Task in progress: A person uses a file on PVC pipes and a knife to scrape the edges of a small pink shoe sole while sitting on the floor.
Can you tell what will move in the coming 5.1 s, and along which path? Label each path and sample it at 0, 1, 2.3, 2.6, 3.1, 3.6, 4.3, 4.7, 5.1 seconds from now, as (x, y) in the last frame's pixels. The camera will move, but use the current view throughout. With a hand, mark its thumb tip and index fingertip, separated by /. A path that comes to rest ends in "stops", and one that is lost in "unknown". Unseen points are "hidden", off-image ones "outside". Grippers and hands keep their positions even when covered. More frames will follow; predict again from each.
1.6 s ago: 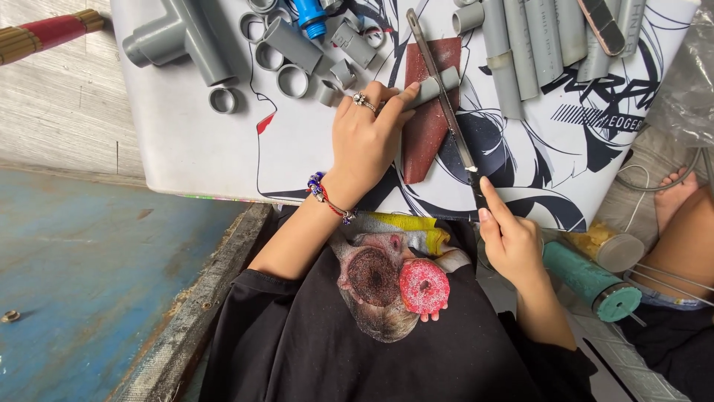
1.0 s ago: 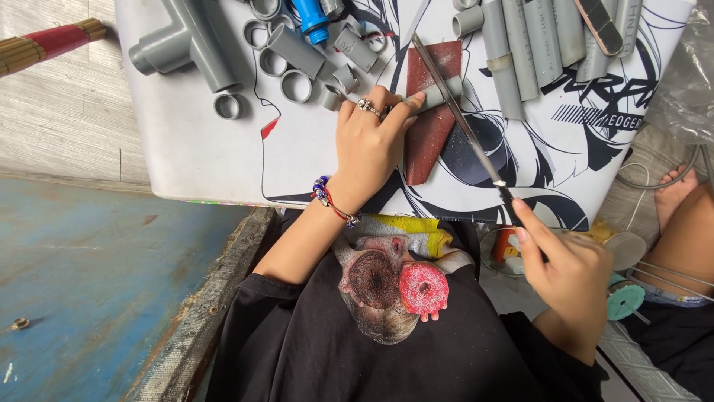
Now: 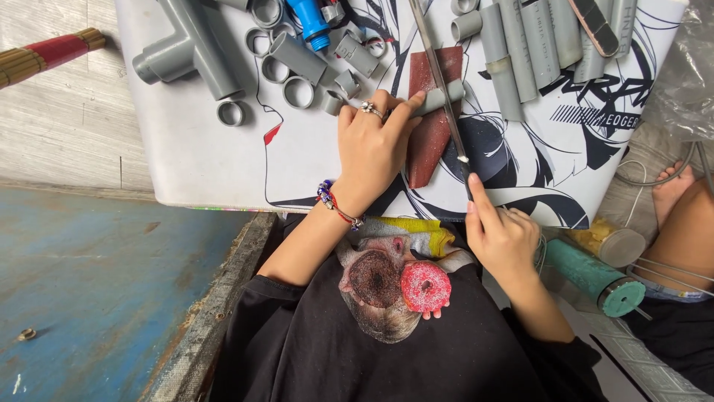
small hacksaw with black handle: (448, 109) (445, 106) (443, 100) (444, 96) (443, 92) (449, 108) (444, 99) (442, 88) (447, 97)
right hand: (476, 202)/(472, 174) (464, 197)/(461, 171) (466, 186)/(463, 158) (468, 179)/(465, 150) (466, 178)/(462, 151) (470, 192)/(464, 164) (467, 179)/(464, 152) (465, 173)/(461, 143) (485, 182)/(478, 157)

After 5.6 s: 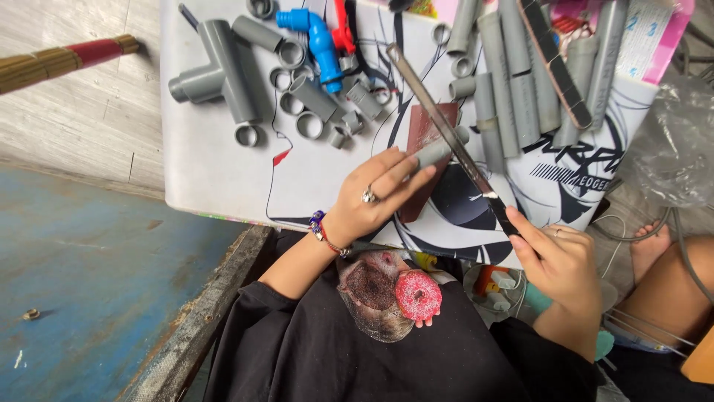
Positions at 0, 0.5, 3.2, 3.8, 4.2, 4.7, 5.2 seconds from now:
small hacksaw with black handle: (463, 159) (461, 136) hidden (615, 73) stops
short gray PVC pipe with a cut groove: (430, 154) (440, 113) (436, 67) (458, 104) (458, 139) (452, 148) (448, 140)
left hand: (419, 173)/(428, 164) (423, 140)/(444, 125) (430, 97)/(432, 80) (437, 122)/(441, 99) (450, 148)/(451, 124) (457, 132)/(449, 145) (449, 113)/(438, 141)
right hand: (517, 234)/(513, 212) (534, 199)/(527, 165) outside (602, 173)/(630, 135) (486, 142)/(468, 130) (475, 139)/(459, 163) (470, 136)/(457, 158)

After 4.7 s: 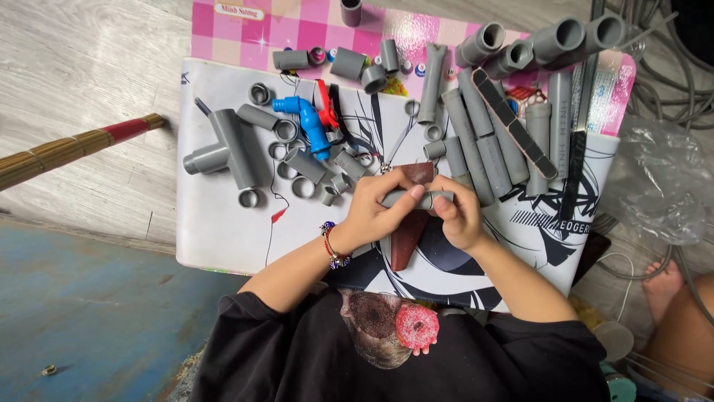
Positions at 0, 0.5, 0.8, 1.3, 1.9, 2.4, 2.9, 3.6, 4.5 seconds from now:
left hand: (418, 189)/(414, 199) (410, 173)/(404, 195) (410, 171)/(404, 193) (422, 187)/(419, 188) (414, 192)/(410, 200) (412, 192)/(412, 194) (411, 189)/(415, 177) (418, 180)/(409, 190) (414, 181)/(397, 203)
right hand: (437, 192)/(430, 211) (434, 189)/(430, 206) (434, 188)/(430, 206) (435, 194)/(434, 200) (415, 236)/(435, 208) (414, 231)/(433, 204) (420, 211)/(437, 197) (428, 196)/(432, 189) (428, 183)/(423, 185)

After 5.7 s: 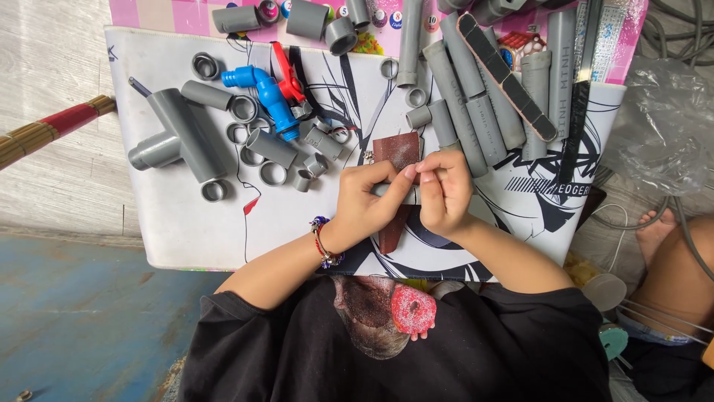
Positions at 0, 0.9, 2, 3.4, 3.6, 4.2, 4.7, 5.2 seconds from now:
small hacksaw with black handle: (583, 76) (583, 76) (449, 187) (415, 192) (417, 199) (424, 197) (431, 212) (422, 193)
short gray PVC pipe with a cut groove: (408, 194) (379, 177) (395, 205) (391, 195) stops
left hand: (409, 169)/(396, 198) (381, 185)/(376, 163) (393, 218)/(386, 200) (390, 201)/(385, 197) stops
right hand: (433, 168)/(422, 167) (618, 126)/(584, 131) (469, 278)/(478, 258) (437, 279)/(433, 259) (438, 281)/(434, 263) (448, 282)/(451, 263) (453, 286)/(455, 269) (448, 280)/(446, 260)

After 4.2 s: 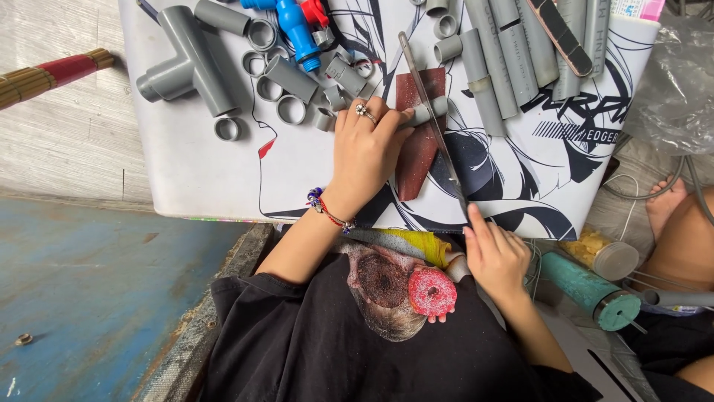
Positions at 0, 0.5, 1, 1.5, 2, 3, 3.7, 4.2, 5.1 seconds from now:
small hacksaw with black handle: (442, 143) (447, 161) (440, 137) (443, 153) (443, 149) (435, 109) (432, 118) (433, 123) (445, 128)
right hand: (467, 227)/(470, 206) (471, 233)/(474, 214) (468, 223)/(466, 201) (469, 231)/(469, 211) (467, 227)/(467, 207) (463, 206)/(463, 181) (462, 209)/(461, 184) (471, 215)/(467, 188) (484, 212)/(479, 184)

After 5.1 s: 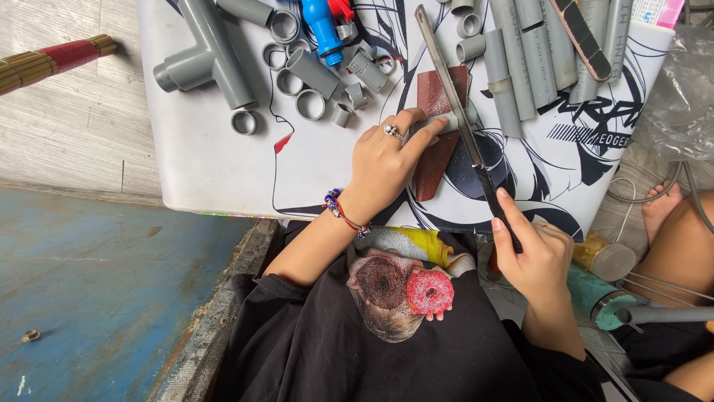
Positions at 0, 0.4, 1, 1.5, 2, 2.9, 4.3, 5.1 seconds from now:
small hacksaw with black handle: (465, 132) (466, 132) (469, 132) (469, 130) (464, 117) (461, 121) (493, 118) (467, 112)
short gray PVC pipe with a cut groove: (445, 123) (443, 121) (443, 118) (446, 120) (440, 123) (440, 121) (431, 129) (430, 117)
left hand: (434, 131)/(443, 117) (428, 132)/(443, 122) (429, 135)/(439, 121) (429, 127)/(443, 112) (435, 133)/(434, 114) (433, 128)/(440, 113) (430, 126)/(426, 123) (429, 127)/(429, 113)
right hand: (501, 218)/(498, 189) (501, 218)/(499, 188) (509, 218)/(512, 189) (508, 219)/(507, 189) (496, 213)/(497, 189) (487, 218)/(490, 194) (488, 207)/(500, 185) (481, 209)/(486, 185)

